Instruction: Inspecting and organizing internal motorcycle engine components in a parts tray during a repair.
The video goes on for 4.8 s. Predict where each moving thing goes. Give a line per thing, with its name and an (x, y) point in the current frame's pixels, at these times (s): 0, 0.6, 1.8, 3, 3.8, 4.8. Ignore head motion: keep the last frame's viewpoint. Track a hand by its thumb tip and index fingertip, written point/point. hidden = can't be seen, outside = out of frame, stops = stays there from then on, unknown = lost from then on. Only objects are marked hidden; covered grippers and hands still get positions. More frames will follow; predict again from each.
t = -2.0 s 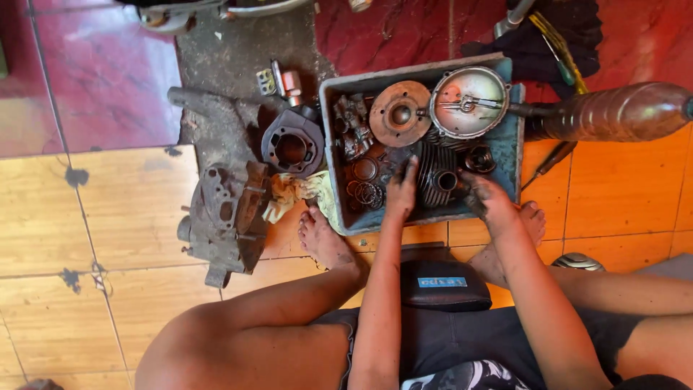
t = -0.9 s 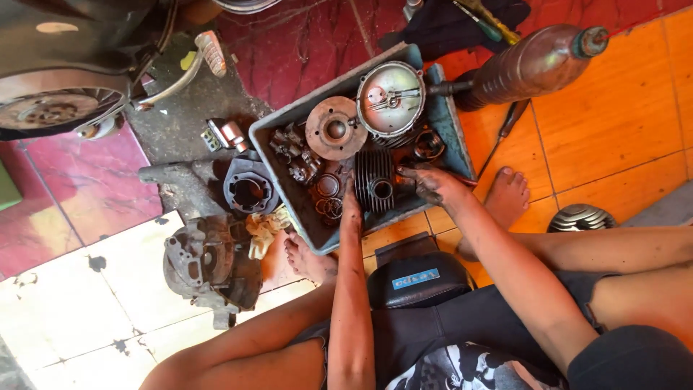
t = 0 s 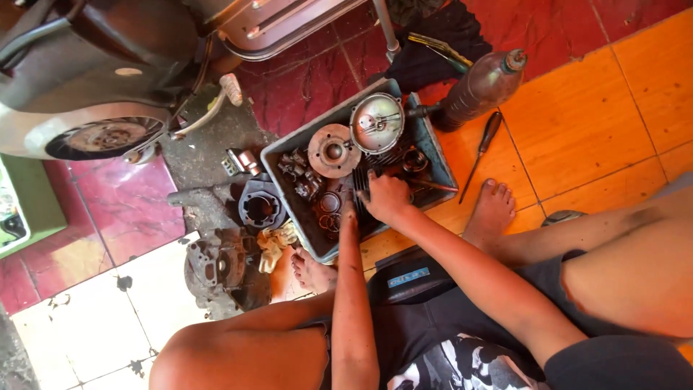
finned engine cylinder with piston: (366, 184) (386, 190) (376, 192) stops
left hand: (357, 179)/(353, 193) (368, 206)/(368, 192) (372, 188)/(352, 196) (350, 187)/(333, 196) (363, 183)/(345, 188) (347, 178)/(349, 185)
right hand: (359, 194)/(373, 174) (391, 196)/(397, 182) (395, 192)/(405, 184) (374, 183)/(393, 168) (371, 177)/(392, 170) (437, 188)/(437, 187)

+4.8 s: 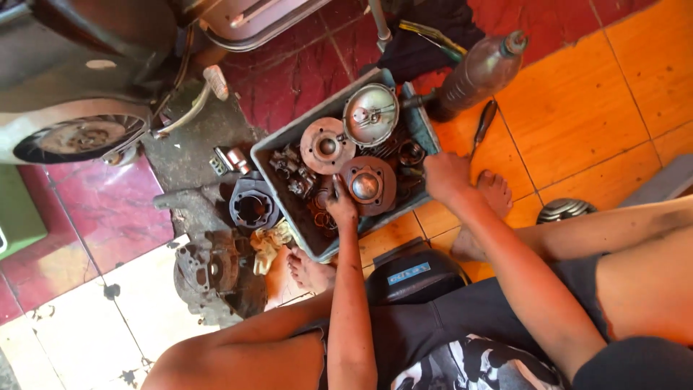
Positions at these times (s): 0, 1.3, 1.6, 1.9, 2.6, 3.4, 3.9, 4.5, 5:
small wooden-handled cleaning brush: (420, 173) (372, 189) (376, 167) (374, 192) (372, 189) (371, 187) (388, 180) (391, 204) (402, 186)
left hand: (339, 169)/(340, 176) (335, 172)/(338, 174) (337, 171)/(340, 172) (341, 177)/(337, 170) (327, 174)/(338, 163) (345, 166)/(342, 164) (334, 166)/(340, 167) (357, 169)/(336, 162) (341, 170)/(337, 166)
right hand: (431, 176)/(431, 175) (373, 203)/(370, 201) (381, 193)/(379, 193) (375, 202)/(375, 203) (357, 188)/(354, 185) (386, 200)/(386, 196) (387, 201)/(388, 201) (390, 205)/(394, 203) (398, 188)/(395, 186)

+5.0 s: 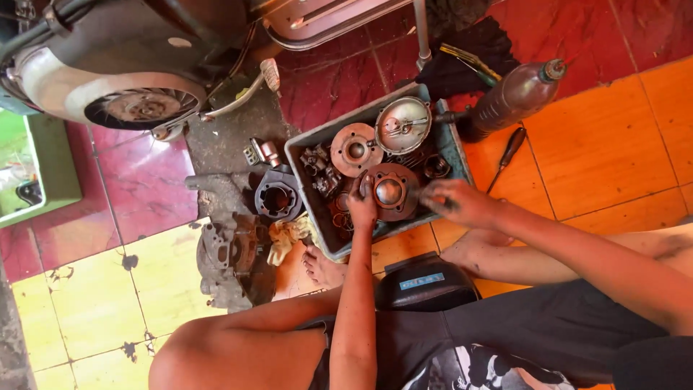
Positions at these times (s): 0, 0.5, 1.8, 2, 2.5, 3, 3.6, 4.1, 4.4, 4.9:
small wooden-handled cleaning brush: (428, 197) (420, 197) (382, 199) (384, 193) (401, 200) (425, 198) (420, 215) (393, 185) (378, 168) (380, 182)
left hand: (367, 179)/(364, 176) (354, 181)/(363, 184) (362, 181)/(361, 183) (365, 178)/(364, 182) (374, 178)/(363, 183) (364, 181)/(360, 184) (365, 179)/(361, 182) (352, 182)/(360, 188) (350, 184)/(358, 187) (340, 181)/(350, 184)
right hand: (424, 199)/(421, 197) (427, 207)/(429, 206) (370, 203)/(374, 207) (380, 199)/(380, 199) (393, 204)/(398, 201) (422, 206)/(425, 209) (417, 217)/(418, 207) (375, 206)/(376, 210) (378, 198)/(374, 195) (379, 206)/(379, 203)

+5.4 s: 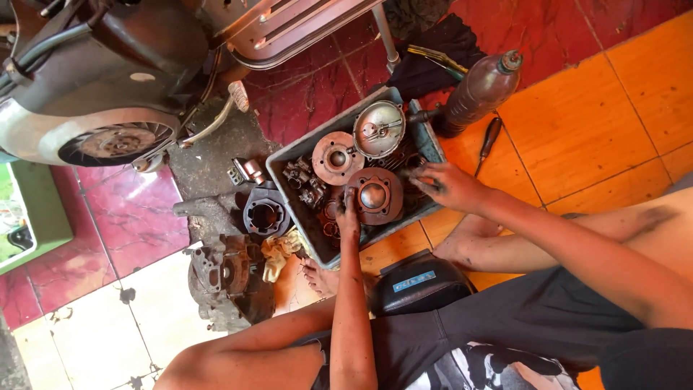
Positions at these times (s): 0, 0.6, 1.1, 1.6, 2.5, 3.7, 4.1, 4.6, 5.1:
small wooden-handled cleaning brush: (422, 179) (417, 194) (380, 165) (397, 157) hidden hidden hidden (378, 164) (368, 161)
left hand: (353, 186)/(341, 190) (375, 189)/(342, 182) (343, 184)/(343, 193) (349, 196)/(345, 197) (359, 177)/(350, 197) (347, 190)/(335, 199) (356, 196)/(332, 205) (349, 198)/(349, 200) (349, 195)/(346, 198)
right hand: (411, 197)/(415, 201) (415, 203)/(416, 204) (372, 179)/(371, 181) (386, 167)/(389, 169) (372, 195)/(398, 172) (376, 206)/(380, 172) (387, 215)/(388, 182) (370, 173)/(383, 169) (367, 176)/(373, 165)

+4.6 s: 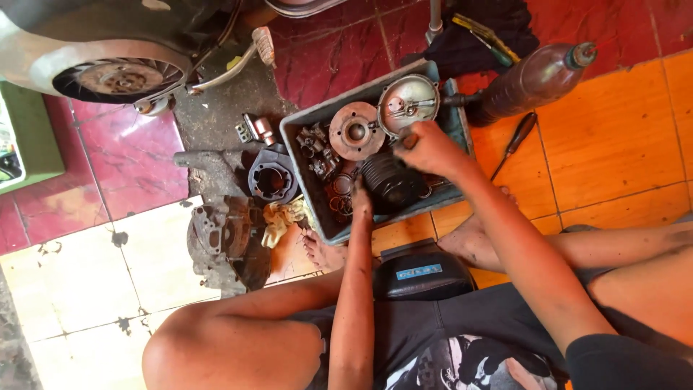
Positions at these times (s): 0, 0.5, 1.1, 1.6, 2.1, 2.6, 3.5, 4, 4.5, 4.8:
finned engine cylinder with piston: (391, 181) (390, 181) (390, 183) (388, 180) (388, 180) (392, 182) (385, 177) (384, 180) (464, 172) (524, 160)
small wooden-handled cleaning brush: (403, 146) (391, 140) (403, 131) (433, 151) (421, 184) hidden hidden hidden hidden (393, 198)
left hand: (360, 174)/(359, 175) (361, 171)/(355, 172) (358, 169)/(351, 169) (364, 167)/(351, 168) (362, 168)/(351, 171) (367, 174)/(350, 171) (388, 177)/(356, 167) (360, 160)/(349, 163) (452, 134)/(413, 147) (528, 137)/(486, 136)
right hand: (393, 154)/(406, 152) (387, 157)/(395, 145) (393, 132)/(401, 129) (413, 162)/(424, 165) (421, 185)/(417, 181) (428, 182)/(440, 186) (389, 191)/(401, 156) (380, 172)/(397, 146) (478, 155)/(486, 154) (559, 135)/(557, 144)

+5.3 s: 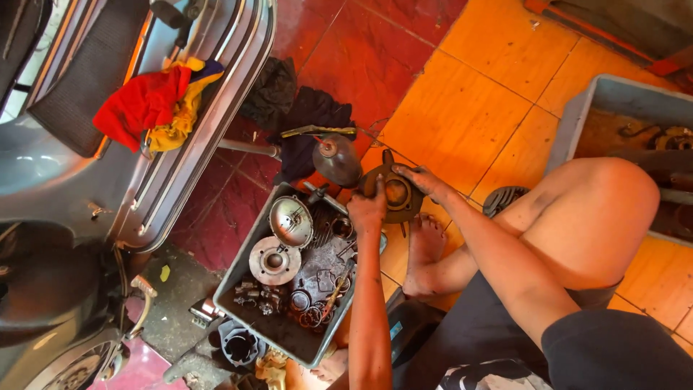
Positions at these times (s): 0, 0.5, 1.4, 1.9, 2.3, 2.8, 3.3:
finned engine cylinder with piston: (391, 193) (403, 185) (393, 195) (397, 185) (391, 180) (391, 175) (396, 174)
left hand: (383, 180)/(367, 201) (394, 166)/(377, 183) (377, 178)/(364, 196) (363, 184)/(367, 179) (382, 168)/(363, 178) (379, 173)/(358, 187) (303, 251)/(298, 250)
right hand: (385, 168)/(402, 173) (400, 159)/(415, 168) (387, 167)/(408, 171) (394, 158)/(410, 169) (391, 152)/(408, 160) (433, 144)/(431, 152) (409, 202)/(423, 201)

